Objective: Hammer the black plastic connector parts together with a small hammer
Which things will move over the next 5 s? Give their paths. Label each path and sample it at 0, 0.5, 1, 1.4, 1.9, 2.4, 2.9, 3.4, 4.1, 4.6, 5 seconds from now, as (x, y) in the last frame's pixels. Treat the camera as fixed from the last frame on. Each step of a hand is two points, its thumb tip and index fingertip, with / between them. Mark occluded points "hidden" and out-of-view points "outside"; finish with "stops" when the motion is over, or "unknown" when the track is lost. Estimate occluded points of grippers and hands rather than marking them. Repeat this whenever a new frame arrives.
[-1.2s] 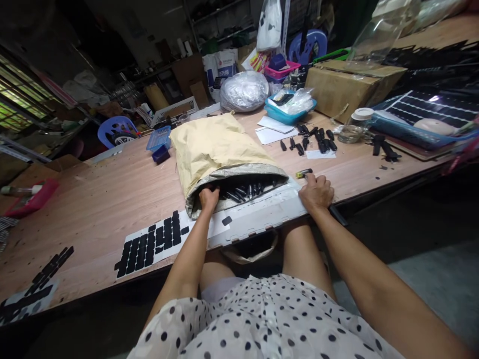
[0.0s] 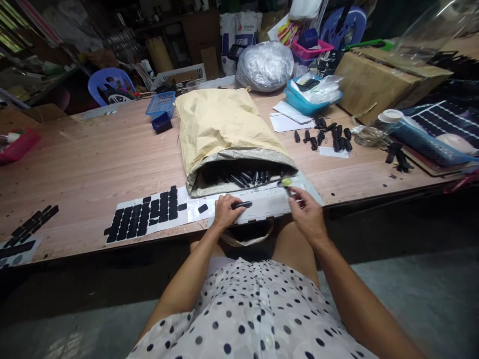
small hammer with yellow tip: (291, 193) (252, 208) (292, 189) (320, 173) (318, 174) (318, 174) (317, 175) (323, 177) (250, 207) (280, 196) (327, 179)
black plastic connector: hidden hidden hidden hidden hidden hidden (238, 191) (240, 202) (238, 202) (243, 203) (243, 203)
left hand: (241, 207)/(242, 204) (243, 208)/(243, 206) (243, 209)/(243, 205) (240, 204)/(241, 202) (237, 234)/(238, 230) (235, 201)/(239, 198) (235, 194)/(237, 191) (240, 204)/(240, 200) (243, 205)/(243, 202) stops
right hand: (290, 198)/(286, 189) (255, 213)/(246, 204) (290, 194)/(284, 184) (320, 181)/(317, 173) (317, 181)/(315, 174) (315, 182)/(315, 174) (314, 181)/(314, 174) (321, 183)/(318, 173) (255, 212)/(244, 202) (279, 200)/(273, 188) (325, 183)/(322, 175)

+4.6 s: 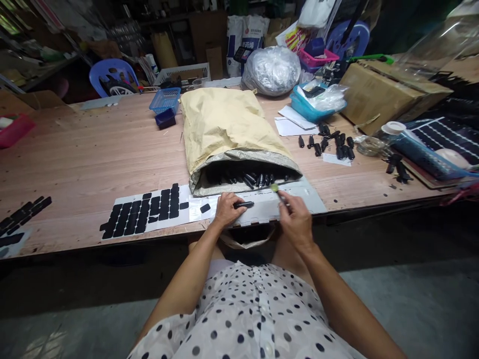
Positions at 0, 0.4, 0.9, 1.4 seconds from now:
small hammer with yellow tip: (283, 199) (328, 185) (326, 182) (324, 181)
black plastic connector: (244, 204) (244, 205) (257, 241) hidden
left hand: (244, 208)/(245, 204) (245, 205)/(244, 205) (256, 242)/(255, 240) (229, 195)/(233, 196)
right hand: (282, 203)/(276, 191) (326, 189)/(324, 181) (321, 189)/(321, 181) (320, 189)/(321, 181)

